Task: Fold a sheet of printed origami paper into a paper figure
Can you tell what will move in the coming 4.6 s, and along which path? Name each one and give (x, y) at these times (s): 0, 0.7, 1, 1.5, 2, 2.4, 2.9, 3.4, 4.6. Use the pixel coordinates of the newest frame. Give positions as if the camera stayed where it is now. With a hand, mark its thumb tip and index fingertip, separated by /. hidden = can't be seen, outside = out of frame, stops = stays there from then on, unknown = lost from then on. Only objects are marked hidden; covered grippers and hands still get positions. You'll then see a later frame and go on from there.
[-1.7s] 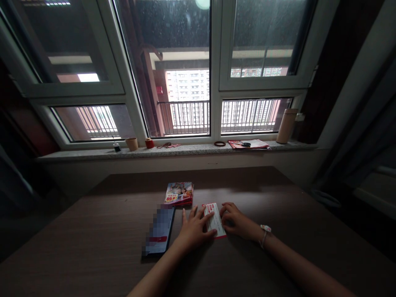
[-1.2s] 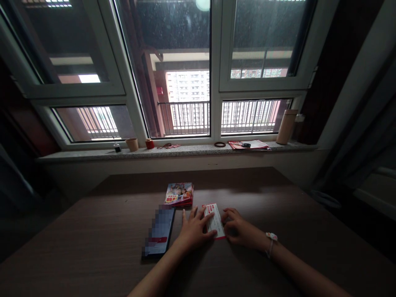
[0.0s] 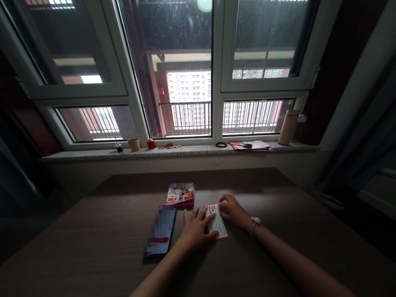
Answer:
printed origami paper sheet: (216, 222) (216, 222) (216, 222) (215, 220) (215, 221) (215, 219) (214, 218) (213, 217) (216, 214)
left hand: (219, 234)/(216, 215) (219, 234)/(216, 215) (219, 234)/(216, 215) (218, 231)/(215, 212) (212, 227)/(212, 214) (210, 238)/(211, 223) (212, 235)/(211, 222) (212, 229)/(212, 222) (210, 224)/(209, 212)
right hand: (221, 212)/(220, 213) (217, 201)/(216, 201) (221, 203)/(219, 204) (224, 231)/(220, 223) (222, 242)/(220, 223) (223, 234)/(218, 223) (220, 237)/(217, 227) (219, 230)/(219, 227) (230, 221)/(222, 211)

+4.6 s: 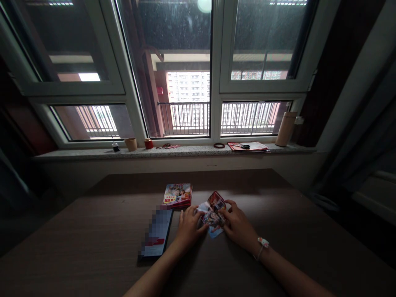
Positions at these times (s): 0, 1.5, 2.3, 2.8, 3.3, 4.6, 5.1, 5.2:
left hand: (206, 226)/(205, 214) (212, 245)/(214, 224) (203, 222)/(204, 221) (205, 219)/(208, 218) (205, 222)/(208, 220) (205, 219)/(208, 220) stops
right hand: (226, 223)/(219, 213) (226, 240)/(219, 227) (228, 226)/(224, 220) (227, 218)/(221, 212) (224, 225)/(221, 218) stops

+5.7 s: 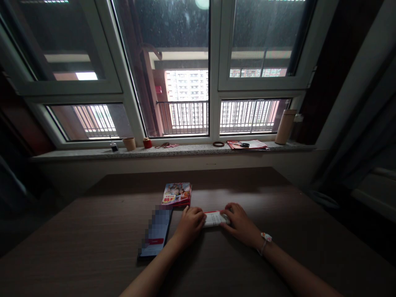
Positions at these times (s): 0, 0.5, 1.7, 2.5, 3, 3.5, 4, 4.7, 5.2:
left hand: (204, 217)/(207, 219) (204, 217)/(207, 219) (205, 220)/(207, 219) (205, 221)/(210, 214) (205, 222)/(210, 215) (208, 222)/(210, 216) (210, 226)/(209, 216) (211, 228)/(210, 215) (212, 229)/(210, 216)
right hand: (223, 224)/(221, 214) (223, 224)/(224, 216) (226, 219)/(225, 216) (226, 220)/(224, 212) (218, 223)/(218, 224) (217, 225)/(217, 223) (216, 223)/(217, 223) (214, 226)/(217, 222) (215, 227)/(217, 222)

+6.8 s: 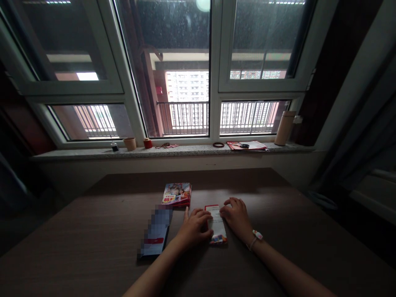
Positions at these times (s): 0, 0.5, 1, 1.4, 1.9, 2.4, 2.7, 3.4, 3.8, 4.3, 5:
right hand: (223, 214)/(220, 213) (224, 217)/(222, 219) (224, 219)/(222, 219) (222, 215)/(221, 215) (221, 211)/(219, 211) (220, 206)/(218, 207) (220, 205)/(219, 206) (218, 209)/(217, 206) (222, 221)/(218, 211) (224, 227)/(221, 221) (226, 239)/(220, 221)

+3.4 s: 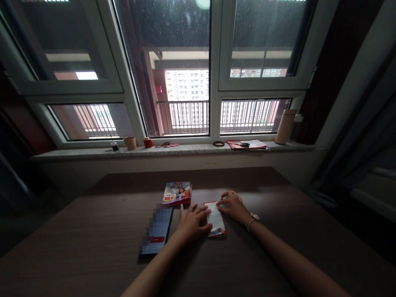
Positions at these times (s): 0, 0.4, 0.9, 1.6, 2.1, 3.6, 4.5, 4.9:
right hand: (219, 208)/(218, 205) (222, 220)/(219, 210) (225, 225)/(221, 219) (226, 237)/(221, 219) (225, 225)/(222, 221) (225, 224)/(223, 225) (219, 207)/(219, 208) (218, 206)/(218, 207)

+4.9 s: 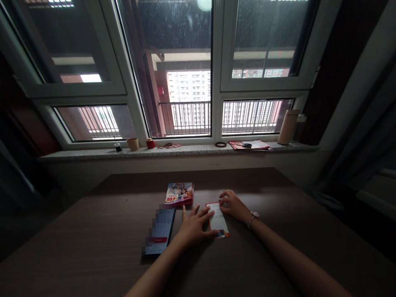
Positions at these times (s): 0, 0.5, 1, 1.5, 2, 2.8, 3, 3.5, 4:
left hand: (219, 234)/(215, 212) (219, 234)/(216, 212) (219, 233)/(216, 212) (219, 234)/(216, 212) (219, 234)/(216, 212) (218, 234)/(215, 212) (218, 234)/(215, 211) (217, 239)/(213, 216) (215, 241)/(213, 215)
right hand: (221, 207)/(220, 208) (220, 200)/(218, 201) (220, 203)/(220, 205) (222, 212)/(222, 213) (228, 227)/(226, 226) (228, 231)/(229, 231) (230, 239)/(230, 237) (228, 228)/(221, 221) (228, 230)/(219, 216)

